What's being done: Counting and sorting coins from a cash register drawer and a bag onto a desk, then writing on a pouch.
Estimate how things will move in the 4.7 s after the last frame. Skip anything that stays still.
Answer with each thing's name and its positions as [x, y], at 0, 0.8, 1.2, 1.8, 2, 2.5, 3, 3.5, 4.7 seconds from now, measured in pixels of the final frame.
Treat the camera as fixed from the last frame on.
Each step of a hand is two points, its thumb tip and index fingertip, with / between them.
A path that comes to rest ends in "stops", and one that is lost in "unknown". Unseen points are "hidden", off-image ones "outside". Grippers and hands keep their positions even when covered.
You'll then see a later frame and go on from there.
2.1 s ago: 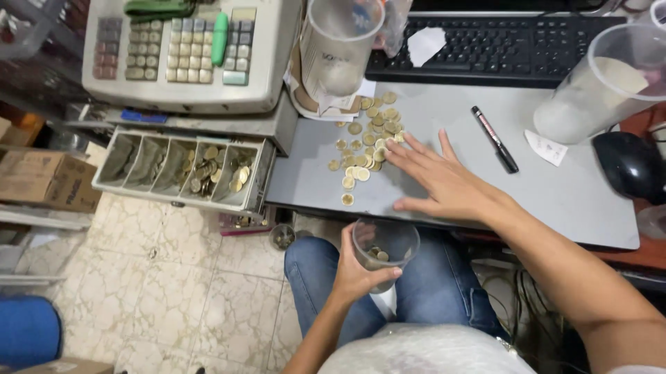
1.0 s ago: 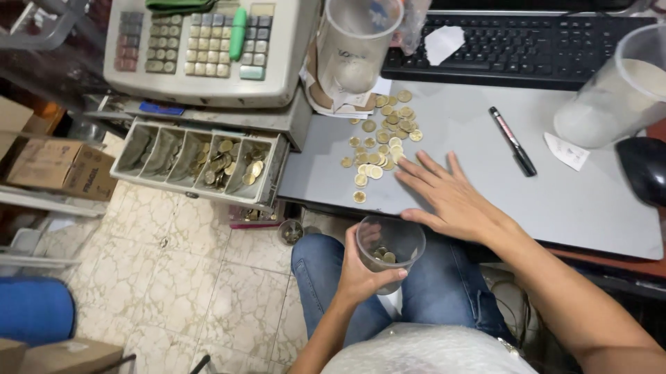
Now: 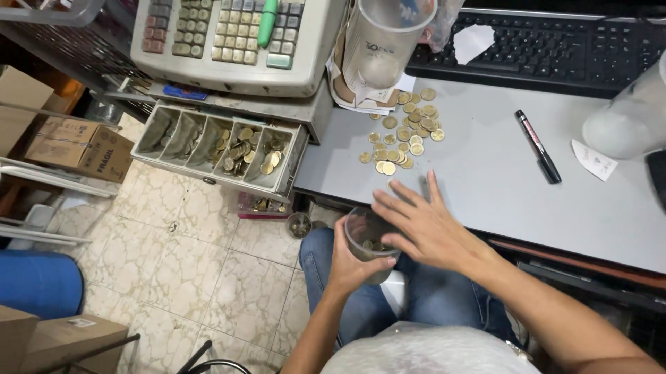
right hand: [382, 244]/[371, 209] [379, 222]/[376, 180] [375, 244]/[365, 202] [385, 222]/[379, 183] [383, 241]/[374, 205] [375, 246]/[365, 216] [357, 214]/[357, 174] [389, 207]/[392, 168] [389, 253]/[380, 213]

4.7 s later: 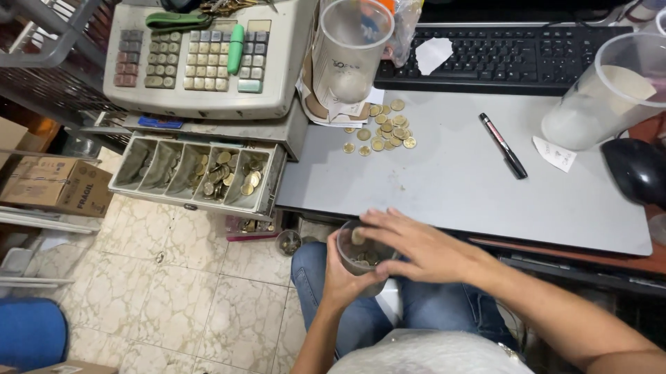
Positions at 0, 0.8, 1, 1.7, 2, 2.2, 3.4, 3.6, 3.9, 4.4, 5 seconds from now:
pile of gold coins: [386, 127] [386, 127] [386, 127] [386, 127] [386, 127] [386, 127] [386, 127] [386, 127] [378, 122] [379, 119] [369, 146]
right hand: [372, 261]/[361, 223] [383, 225]/[388, 177] [381, 250]/[377, 205] [397, 218]/[397, 178] [386, 251]/[378, 209] [385, 196]/[386, 151] [362, 204]/[355, 158] [370, 238]/[355, 196] [365, 190]/[366, 141] [379, 239]/[363, 209] [385, 195]/[379, 149]

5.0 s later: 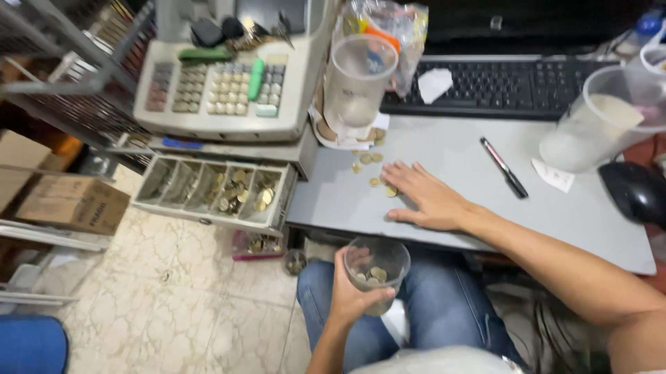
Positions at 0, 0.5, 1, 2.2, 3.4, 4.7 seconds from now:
pile of gold coins: [375, 166] [394, 193] [373, 158] [373, 158] [377, 140] [370, 154]
right hand: [389, 214]/[383, 170] [405, 246]/[406, 206] [386, 271]/[381, 229] [356, 254]/[349, 209] [361, 164]/[369, 126] [368, 196]/[352, 166]

